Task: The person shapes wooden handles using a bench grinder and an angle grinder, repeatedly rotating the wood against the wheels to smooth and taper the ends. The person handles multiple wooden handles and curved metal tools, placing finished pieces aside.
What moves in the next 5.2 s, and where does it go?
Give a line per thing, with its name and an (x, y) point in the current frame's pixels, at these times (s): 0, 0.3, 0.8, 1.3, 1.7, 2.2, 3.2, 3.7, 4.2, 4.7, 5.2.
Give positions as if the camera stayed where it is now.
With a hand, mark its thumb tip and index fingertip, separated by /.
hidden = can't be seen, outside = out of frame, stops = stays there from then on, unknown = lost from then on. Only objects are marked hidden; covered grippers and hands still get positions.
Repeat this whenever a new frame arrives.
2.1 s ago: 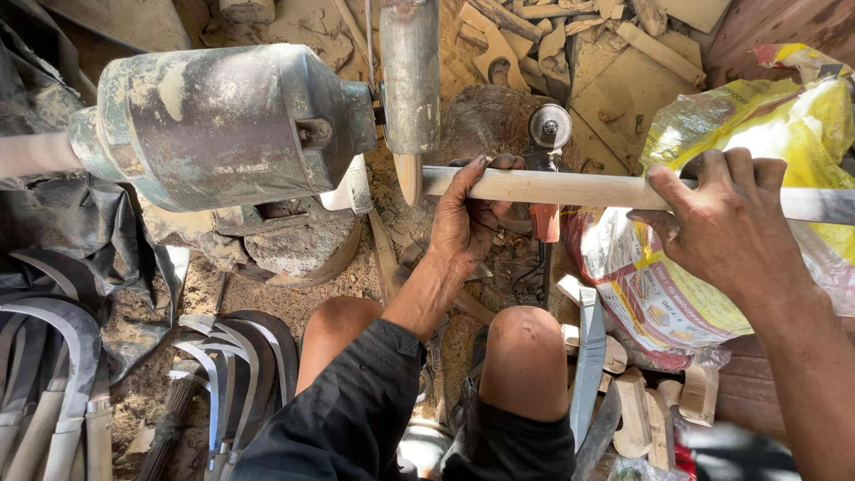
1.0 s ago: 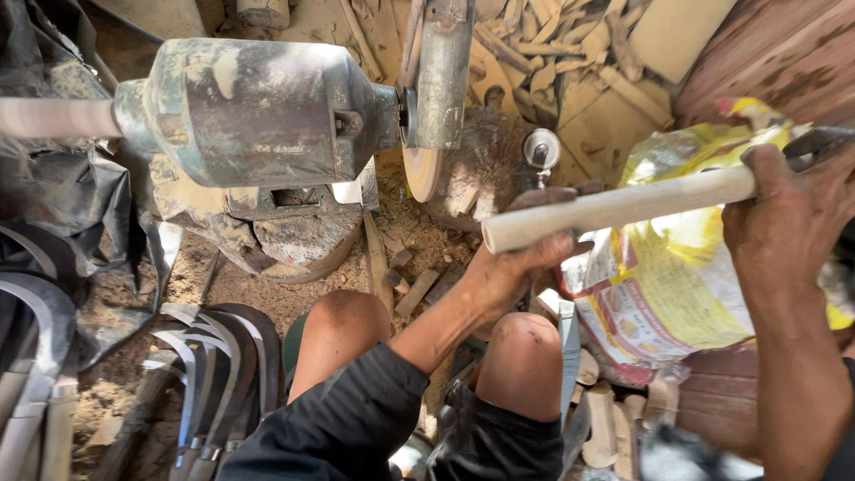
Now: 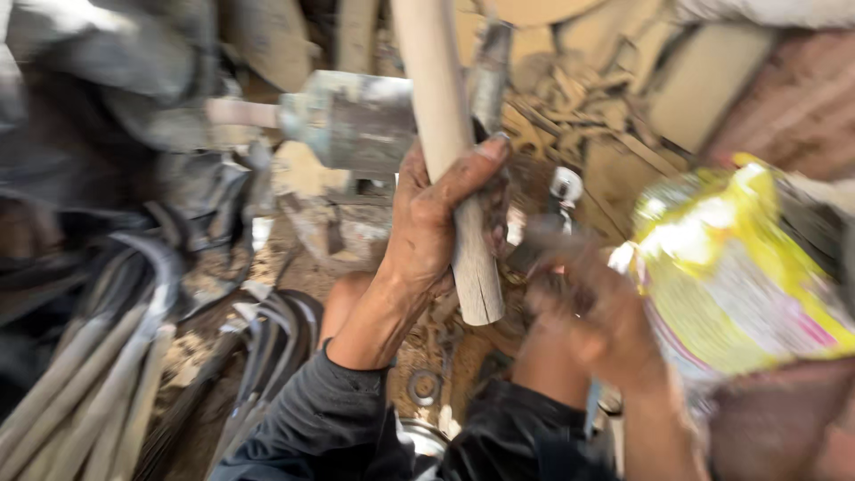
sickle with cracked wooden handle: (425, 33) (96, 93) (82, 278) (120, 286) outside (42, 157) (159, 253) (166, 255) (184, 260) (191, 261) (192, 255)
left hand: (489, 158)/(480, 157) (270, 185)/(283, 199) (171, 254)/(195, 273) (182, 262)/(210, 277) (178, 261)/(191, 265) (190, 245)/(191, 236) (225, 257)/(230, 274) (229, 260)/(236, 276) (247, 265)/(251, 272) (247, 264)/(251, 271) (265, 263)/(269, 275)
right hand: (545, 279)/(548, 251) (382, 325)/(385, 277) (287, 336)/(283, 296) (276, 356)/(277, 300) (295, 379)/(297, 314) (315, 371)/(306, 326) (385, 376)/(387, 351) (386, 380)/(390, 353) (390, 377)/(391, 356) (399, 374)/(391, 352) (397, 370)/(389, 339)

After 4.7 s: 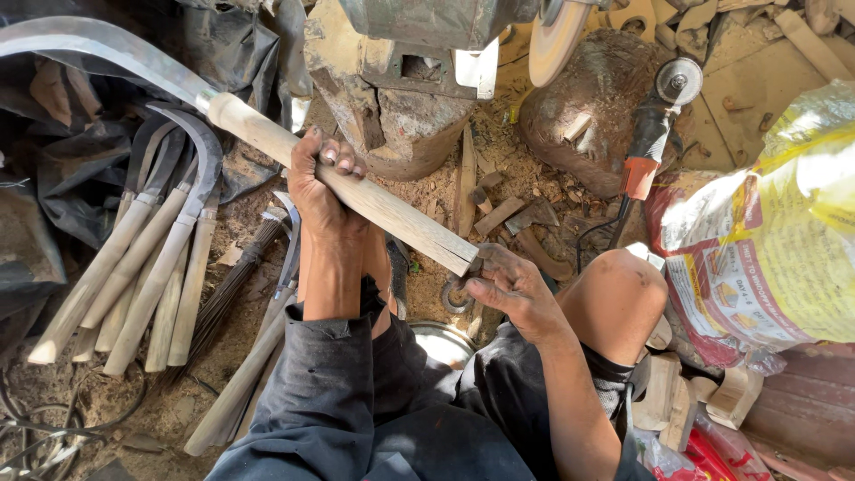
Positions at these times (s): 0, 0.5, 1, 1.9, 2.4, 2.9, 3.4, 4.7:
sickle with cracked wooden handle: (247, 124) (250, 117) (267, 112) (345, 140) (495, 215) (548, 223) (403, 231) (151, 371)
left hand: (309, 136)/(314, 145) (330, 137)/(334, 153) (328, 130)/(319, 133) (374, 168)/(385, 164) (461, 245)/(474, 244) (524, 267)/(544, 241) (486, 298)/(508, 276) (238, 357)/(218, 343)
right hand: (470, 288)/(462, 260) (469, 283)/(462, 246) (480, 274)/(466, 238) (509, 281)/(508, 249) (593, 324)/(611, 288) (600, 322)/(618, 289) (512, 341)/(525, 292) (238, 380)/(231, 356)

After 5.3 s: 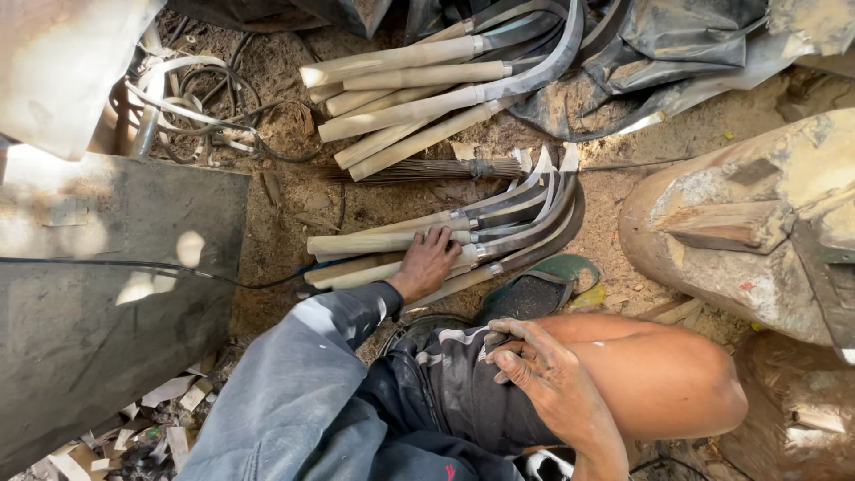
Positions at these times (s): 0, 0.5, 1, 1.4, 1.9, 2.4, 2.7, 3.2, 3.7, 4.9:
sickle with cracked wooden handle: (434, 259) (457, 273) (457, 273) hidden hidden hidden hidden hidden hidden hidden
sickle with pale wooden handle: (434, 104) (436, 117) (497, 132) outside hidden hidden hidden outside outside outside
left hand: (443, 268)/(456, 245) (408, 128)/(393, 98) (455, 172)/(444, 178) (762, 67)/(724, 97) outside outside outside outside outside outside
right hand: (499, 356)/(492, 329) (501, 374)/(492, 349) (502, 371)/(493, 344) (519, 399)/(510, 370) (601, 479)/(595, 447) outside outside outside outside outside

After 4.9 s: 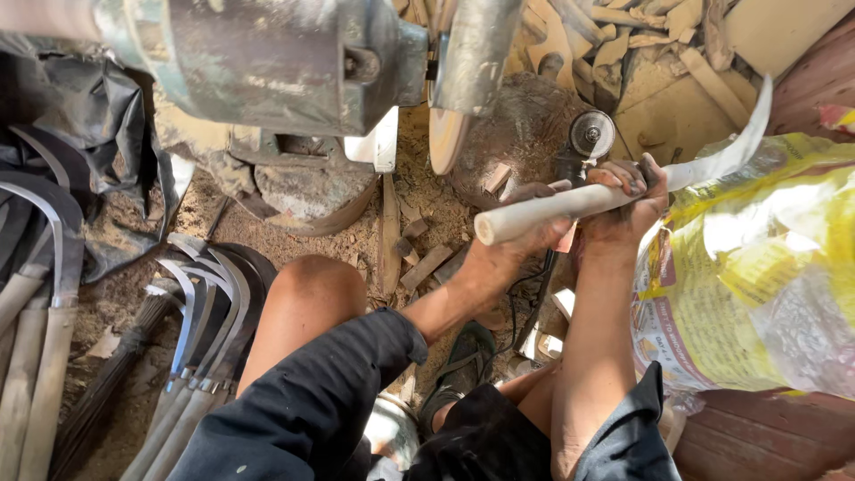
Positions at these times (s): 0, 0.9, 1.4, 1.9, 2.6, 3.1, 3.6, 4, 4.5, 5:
sickle with pale wooden handle: (621, 191) (388, 317) (408, 358) (391, 414) stops
small wooden peg: (498, 178) (498, 178) (493, 183) (487, 163) (448, 172) (442, 173) (450, 164) (443, 165) (437, 171) (440, 174)
left hand: (562, 224)/(558, 197) (447, 320)/(428, 313) (460, 426)/(475, 388) (474, 289)/(488, 277) (455, 195)/(454, 189) (458, 184)/(459, 180) (463, 169)/(468, 169) (464, 164)/(468, 162) (460, 177)/(467, 177) (462, 182)/(470, 183)
right hand: (655, 158)/(646, 182) (539, 218)/(535, 212) (498, 192)/(491, 169) (492, 183)/(486, 166) (463, 177)/(460, 157) (456, 156)/(452, 140) (462, 138)/(454, 124) (465, 130)/(457, 120) (461, 148)/(456, 135) (461, 153)/(457, 139)

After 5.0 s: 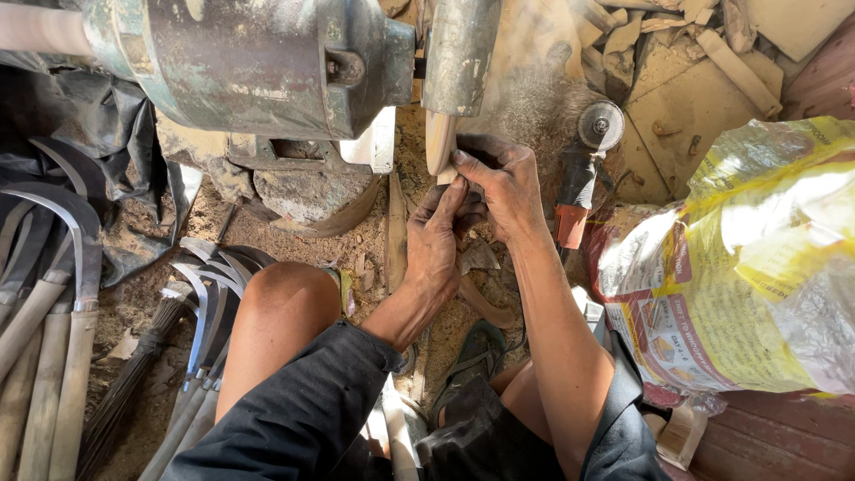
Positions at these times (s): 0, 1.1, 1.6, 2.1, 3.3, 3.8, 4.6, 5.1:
small wooden peg: (448, 170) (447, 175) (458, 180) (450, 166) (463, 177) (461, 170) (456, 154) (447, 174)
left hand: (459, 186)/(468, 186) (458, 195)/(465, 197) (471, 212)/(466, 206) (463, 183)/(466, 185) (474, 210)/(469, 205) (473, 198)/(481, 206) (463, 164)/(469, 162) (461, 194)/(468, 197)
right hand: (455, 157)/(451, 141) (458, 168)/(452, 154) (474, 178)/(463, 160) (459, 150)/(450, 139) (475, 176)/(466, 158) (476, 170)/(468, 154) (460, 134)/(453, 124) (457, 170)/(454, 156)

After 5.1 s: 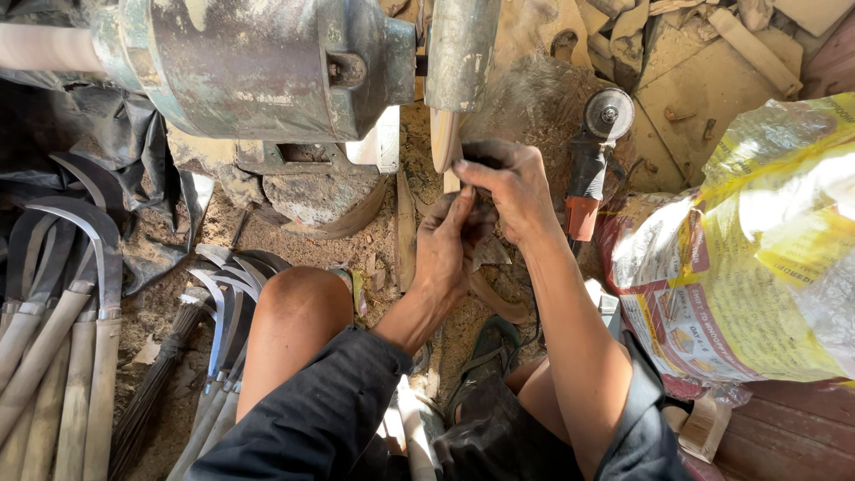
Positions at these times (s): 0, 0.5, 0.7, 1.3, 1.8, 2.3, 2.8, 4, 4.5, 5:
small wooden peg: (452, 174) (463, 179) (458, 176) (454, 168) (459, 159) (461, 159) (455, 173) (451, 184) (460, 164) (465, 159)
left hand: (466, 193)/(473, 196) (468, 201)/(479, 202) (460, 194)/(469, 198) (456, 188)/(464, 184) (459, 174)/(468, 174) (457, 175)/(464, 174) (453, 194)/(463, 191) (457, 199)/(469, 199) (465, 177)/(471, 181) (468, 169)/(472, 169)
right hand: (461, 169)/(457, 155) (477, 177)/(470, 158) (468, 170)/(462, 155) (459, 148)/(454, 132) (464, 132)/(461, 115) (463, 132)/(460, 116) (461, 157)/(461, 143) (457, 170)/(456, 164) (461, 146)/(458, 141) (462, 137)/(457, 125)

